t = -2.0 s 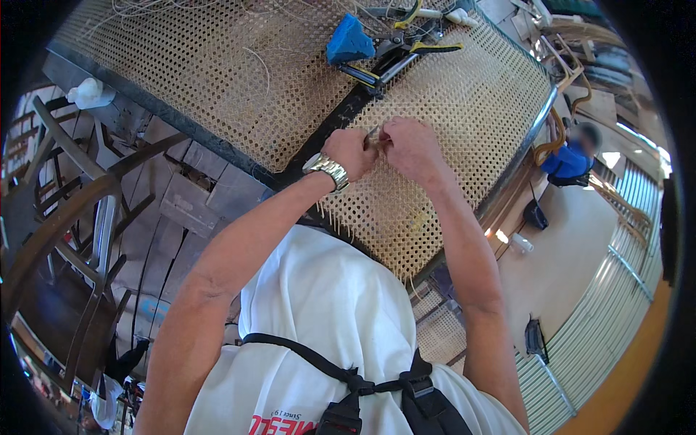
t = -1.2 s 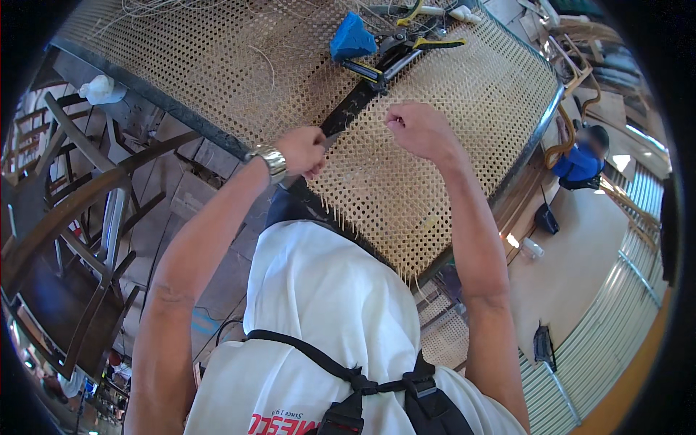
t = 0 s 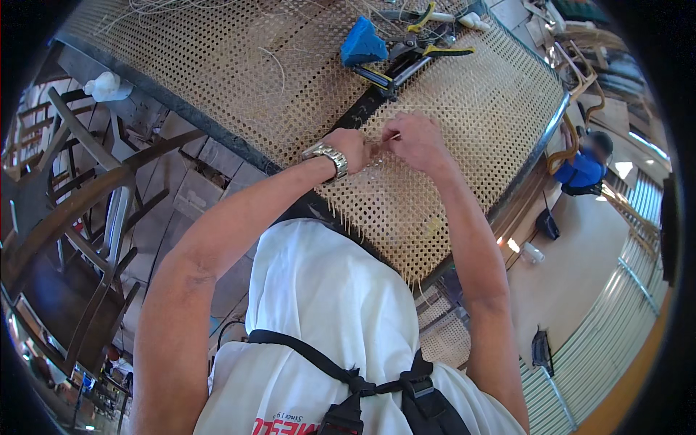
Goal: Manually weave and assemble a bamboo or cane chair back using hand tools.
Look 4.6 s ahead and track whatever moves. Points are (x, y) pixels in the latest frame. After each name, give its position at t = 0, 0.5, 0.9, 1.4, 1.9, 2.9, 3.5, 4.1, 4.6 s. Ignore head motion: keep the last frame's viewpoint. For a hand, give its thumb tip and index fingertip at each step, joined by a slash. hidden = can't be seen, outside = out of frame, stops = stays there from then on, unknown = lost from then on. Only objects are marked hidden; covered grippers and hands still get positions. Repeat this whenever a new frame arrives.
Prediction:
small metal knife: (369, 146) (348, 145) (338, 148) (324, 153) (342, 166) hidden (343, 157) (351, 155) (349, 152)
short cane strand: (383, 141) (368, 146) (327, 142) hidden hidden (318, 147) (360, 147) hidden hidden
left hand: (371, 148)/(354, 153) (372, 170)/(337, 167) (305, 143)/(297, 153) (331, 155)/(325, 164) (358, 158)/(351, 166) (293, 148)/(279, 154) (342, 160)/(338, 168) (350, 157)/(347, 168) (350, 151)/(346, 162)
right hand: (389, 143)/(390, 138) (390, 139)/(390, 137) (386, 150)/(389, 143) (384, 134)/(385, 133) (384, 131)/(388, 133) (383, 149)/(376, 138) (372, 134)/(375, 135) (376, 136)/(375, 136) (367, 139)/(375, 136)

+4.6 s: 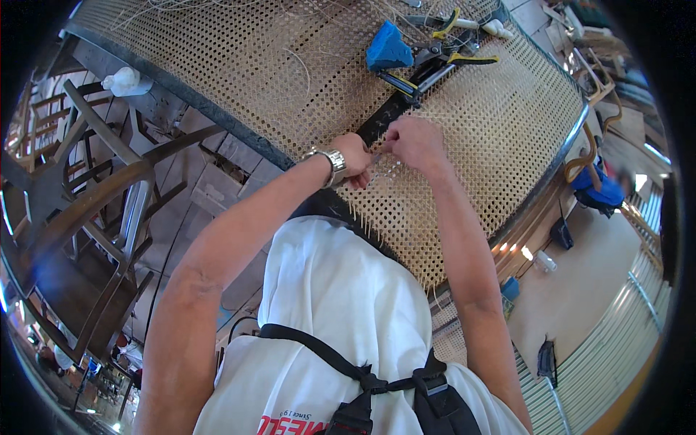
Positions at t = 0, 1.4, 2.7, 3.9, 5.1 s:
small metal knife: (371, 157) (355, 160) (366, 153) hidden (292, 166)
short cane strand: hidden (375, 122) hidden (350, 151) (337, 161)
left hand: (372, 156)/(368, 167) (352, 158)/(346, 157) (359, 156)/(353, 154) (340, 160)/(321, 150) (299, 176)/(283, 181)
right hand: (389, 145)/(398, 142) (385, 130)/(389, 128) (390, 137)/(394, 136) (425, 180)/(439, 153) (438, 116)/(453, 103)

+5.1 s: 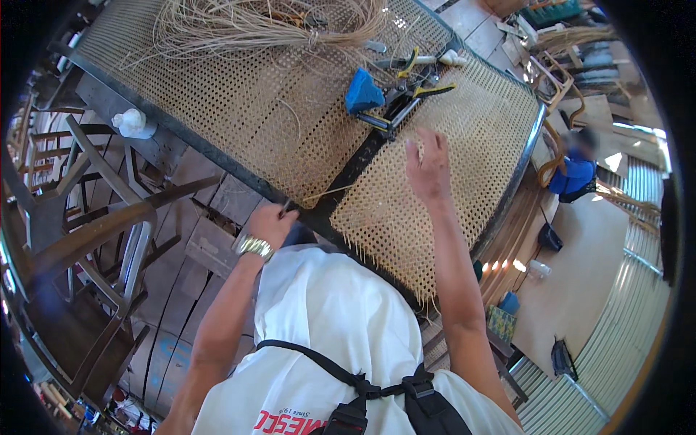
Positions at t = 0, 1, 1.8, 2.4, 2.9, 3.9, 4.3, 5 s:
small metal knife: (286, 207) (288, 219) (344, 188) hidden hidden hidden (339, 167) (335, 171)
yellow-handled pruning shears: (411, 83) (472, 130) (336, 234) (331, 222) (363, 199) (286, 80) stops
black and yellow screwdriver: (373, 121) (373, 121) (373, 121) (373, 121) (373, 121) (372, 121) (429, 149) (395, 207)
left hand: (293, 215)/(279, 221) (300, 222)/(288, 215) (337, 191)/(331, 186) (336, 190)/(330, 190) (285, 198)/(275, 197) (252, 212)/(248, 209) (331, 173)/(336, 167) (324, 186)/(327, 174)
right hand: (409, 143)/(420, 130) (494, 153)/(482, 142) (333, 235)/(329, 223) (329, 215)/(323, 212) (344, 200)/(368, 183) (364, 136)/(373, 118) (428, 148)/(431, 148) (395, 205)/(412, 207)

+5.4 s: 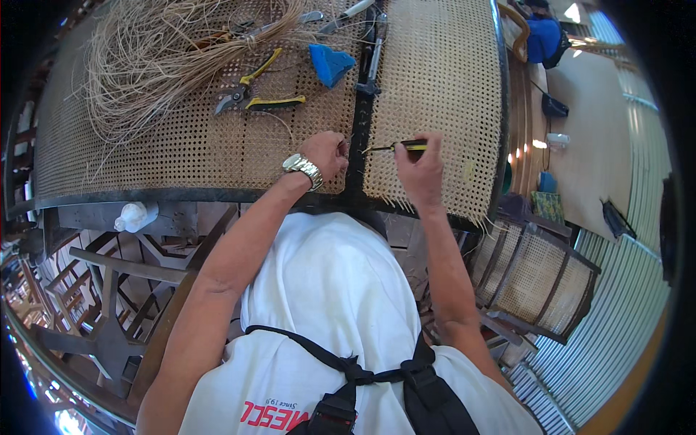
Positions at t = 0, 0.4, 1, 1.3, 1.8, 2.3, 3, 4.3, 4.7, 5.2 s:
small metal knife: (343, 147) (343, 145) (358, 132) (359, 138) (360, 140) (362, 145) (363, 151) (367, 128) (372, 128) (377, 132)
black and yellow screwdriver: (405, 146) (386, 150) (413, 176) (394, 177) (393, 175) (398, 170) (416, 203) (406, 184) (406, 166) (404, 160)
left hand: (344, 163)/(339, 152) (344, 159)/(340, 151) (351, 137)/(354, 134) (359, 141)/(362, 139) (362, 145)/(364, 142) (357, 144)/(359, 141) (358, 148)/(360, 144) (366, 143)/(366, 136) (365, 146)/(366, 133) (368, 148)/(366, 136)
right hand: (399, 148)/(413, 141) (382, 153)/(391, 143) (414, 188)/(418, 180) (395, 185)/(402, 182) (393, 183)/(400, 182) (400, 176)/(405, 174) (416, 210)/(421, 206) (403, 190)/(410, 188) (404, 171)/(411, 167) (405, 167)/(410, 163)

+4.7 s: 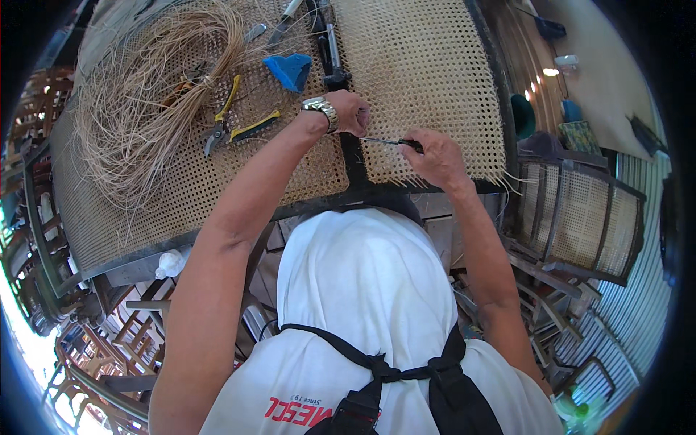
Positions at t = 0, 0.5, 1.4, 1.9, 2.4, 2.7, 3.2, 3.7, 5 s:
small metal knife: (361, 114) (367, 116) (302, 179) hidden hidden hidden (404, 135) (467, 80) (474, 100)
black and yellow screwdriver: (403, 142) (399, 138) (350, 70) (342, 76) (328, 78) (324, 70) stops
left hand: (360, 134)/(357, 121) (364, 136)/(358, 124) (311, 176)/(306, 172) (305, 202)/(301, 200) (293, 214)/(289, 211) (302, 211)/(298, 208) (411, 143)/(407, 125) (483, 88)/(461, 68) (483, 93)/(464, 78)
right hand: (404, 149)/(410, 142) (403, 144)/(408, 137) (351, 75)/(358, 77) (347, 79)/(355, 80) (340, 74)/(346, 63) (418, 67)/(430, 61) (497, 241)/(496, 240) (512, 229)/(510, 228) (529, 58)/(523, 50)

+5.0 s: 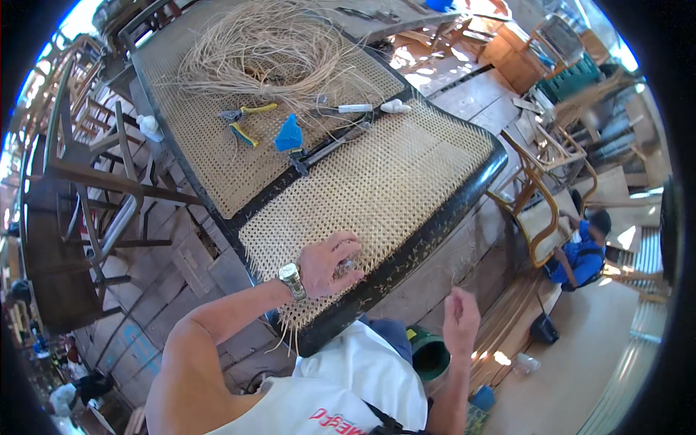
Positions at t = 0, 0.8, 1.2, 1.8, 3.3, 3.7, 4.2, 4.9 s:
small metal knife: (345, 266) (344, 289) (337, 261) (308, 151) (287, 88) (294, 85) (304, 109) hidden
tied bundle of cane strands: (266, 57) (266, 57) (269, 60) (271, 51) (274, 52) (275, 51) (274, 54) (289, 59)
long cane strand: hidden hidden hidden hidden hidden (304, 74) (294, 81) (376, 226)
left hand: (359, 272)/(357, 247) (356, 276)/(334, 279) (342, 245)/(332, 251) (318, 153)/(307, 153) (303, 71)/(302, 75) (307, 72)/(304, 77) (305, 96)/(311, 94) (409, 378)/(407, 384)
right hand: (448, 301)/(452, 292) (335, 135)/(326, 103) (314, 82)/(310, 77) (314, 71)/(310, 72) (313, 59)/(308, 65) (311, 65)/(308, 69) (299, 79)/(300, 80) (305, 78)/(299, 70)

